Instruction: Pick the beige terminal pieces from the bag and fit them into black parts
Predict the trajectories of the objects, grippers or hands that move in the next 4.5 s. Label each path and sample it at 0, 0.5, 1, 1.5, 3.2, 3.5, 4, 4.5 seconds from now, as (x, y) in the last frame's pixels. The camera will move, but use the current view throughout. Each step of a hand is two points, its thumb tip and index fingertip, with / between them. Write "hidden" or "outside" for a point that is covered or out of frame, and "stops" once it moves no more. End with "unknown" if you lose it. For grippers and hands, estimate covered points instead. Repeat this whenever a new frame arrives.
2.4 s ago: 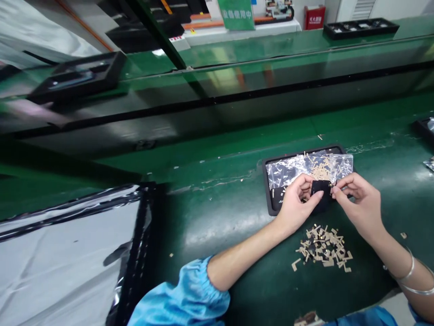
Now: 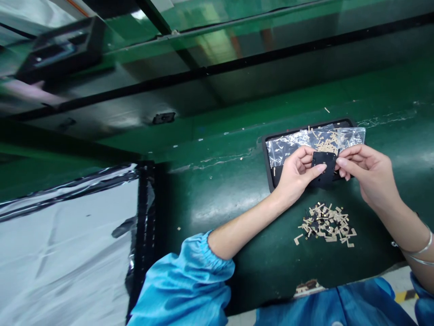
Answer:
black plastic part: (324, 168) (325, 170) (326, 170) (327, 165) hidden (267, 98) stops
left hand: (333, 166)/(318, 162) (334, 169)/(321, 163) (335, 170)/(320, 164) (336, 172)/(323, 152) unknown
right hand: (335, 161)/(338, 159) (335, 161)/(340, 163) (336, 161)/(341, 163) (336, 165)/(342, 164) (315, 207)/(316, 213) (315, 209)/(317, 214) (313, 201)/(318, 205) (315, 204)/(321, 207)

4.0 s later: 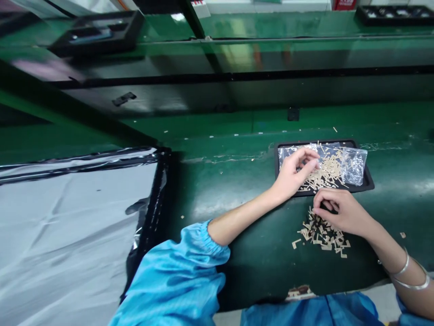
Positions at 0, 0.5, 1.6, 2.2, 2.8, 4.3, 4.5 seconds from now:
beige terminal piece: hidden hidden (328, 203) (344, 179) (334, 179) (329, 181) (329, 181)
left hand: (321, 161)/(320, 162) (327, 188)/(328, 192) (333, 222)/(326, 208) (336, 242)/(325, 228) (334, 184)/(335, 189) (325, 182)/(332, 185) (324, 183)/(332, 186)
right hand: (315, 209)/(319, 214) (317, 212)/(321, 215) (326, 200)/(330, 204) (341, 178)/(343, 180) (336, 180)/(335, 180) (333, 182)/(328, 183) (333, 184)/(328, 185)

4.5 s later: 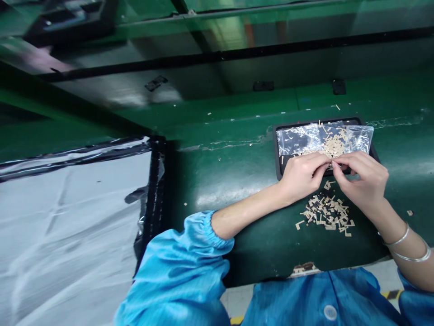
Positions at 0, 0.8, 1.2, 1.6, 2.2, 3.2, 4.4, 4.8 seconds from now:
black plastic part: (263, 86) (263, 86) (263, 86) (263, 86) (263, 86) (263, 86) (311, 73) (353, 139)
beige terminal piece: (331, 161) (330, 158) (332, 160) (329, 162) (328, 168) (330, 169) (338, 159) (354, 150)
left hand: (326, 163)/(334, 166) (328, 160)/(334, 164) (327, 162)/(332, 167) (331, 157)/(323, 167) (334, 164)/(322, 173) (335, 163)/(325, 173) (309, 86)/(308, 87) (347, 148)/(334, 144)
right hand: (335, 164)/(330, 165) (334, 162)/(334, 162) (338, 161)/(336, 162) (341, 161)/(337, 161) (333, 169)/(331, 173) (333, 171)/(329, 173) (343, 160)/(338, 163) (359, 148)/(360, 151)

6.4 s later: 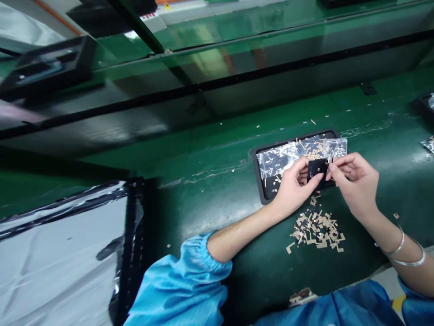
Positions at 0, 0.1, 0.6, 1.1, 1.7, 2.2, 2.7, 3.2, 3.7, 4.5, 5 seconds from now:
black plastic part: (318, 171) (317, 171) (317, 172) (318, 173) (316, 173) (316, 173) (319, 178) (316, 169) (314, 171) (237, 94) (239, 96)
left hand: (326, 175)/(317, 174) (325, 175)/(317, 174) (326, 174)/(316, 175) (327, 175)/(318, 176) (327, 175)/(317, 174) (327, 172)/(319, 166) (331, 179)/(322, 173) (325, 180)/(320, 155) (320, 174)/(323, 157) (245, 102)/(235, 93) (236, 100)/(235, 96)
right hand: (329, 166)/(333, 168) (329, 166)/(333, 168) (328, 165)/(333, 168) (327, 165)/(332, 168) (328, 163)/(332, 166) (328, 164)/(330, 162) (330, 170)/(335, 169) (325, 174)/(329, 173) (325, 176)/(331, 176) (319, 185)/(314, 188) (319, 183)/(311, 187)

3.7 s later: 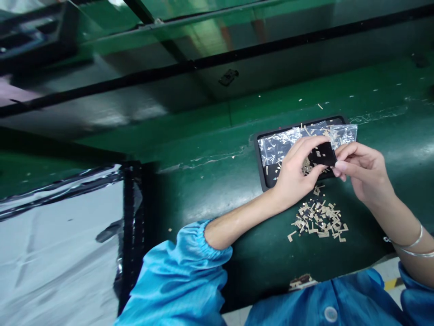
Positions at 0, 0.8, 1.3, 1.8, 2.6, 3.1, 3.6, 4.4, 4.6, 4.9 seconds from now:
black plastic part: (323, 158) (231, 60) (231, 61) (230, 68) (285, 67) stops
left hand: (327, 162)/(332, 143) (245, 82)/(234, 71) (235, 79)/(234, 75) (238, 76)/(232, 79) (249, 139)/(238, 123) (256, 159)/(255, 150) (266, 162)/(261, 149) (306, 174)/(305, 177) unknown
right hand: (333, 165)/(339, 165) (325, 174)/(320, 177) (326, 172)/(317, 176) (325, 173)/(317, 179) (319, 175)/(314, 175) (301, 222)/(301, 222) (289, 229)/(291, 236) (302, 171)/(298, 164) (300, 158)/(293, 151) (304, 151)/(298, 148)

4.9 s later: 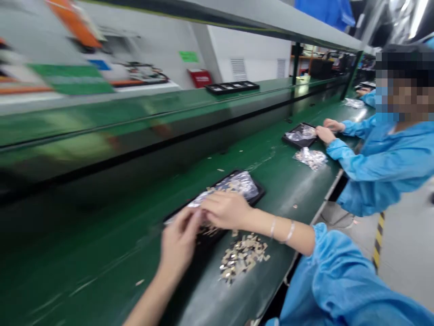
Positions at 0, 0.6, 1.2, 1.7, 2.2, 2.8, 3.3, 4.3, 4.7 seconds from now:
beige terminal piece: hidden (206, 212) (211, 210) (223, 199) (215, 214) (213, 213) (217, 213) (213, 215) (209, 213)
left hand: (204, 211)/(201, 219) (205, 212)/(208, 218) (208, 212)/(210, 217) (231, 250)/(235, 248) (214, 216)/(216, 219) (213, 215)/(217, 218) (216, 216)/(218, 220) (213, 218)/(216, 221) (209, 215)/(210, 221)
right hand: (201, 211)/(199, 211) (210, 209)/(212, 213) (215, 211)/(218, 213) (224, 199)/(225, 201) (216, 211)/(220, 214) (216, 214)/(216, 214) (222, 210)/(222, 215) (218, 216)/(216, 218) (218, 210)/(217, 214)

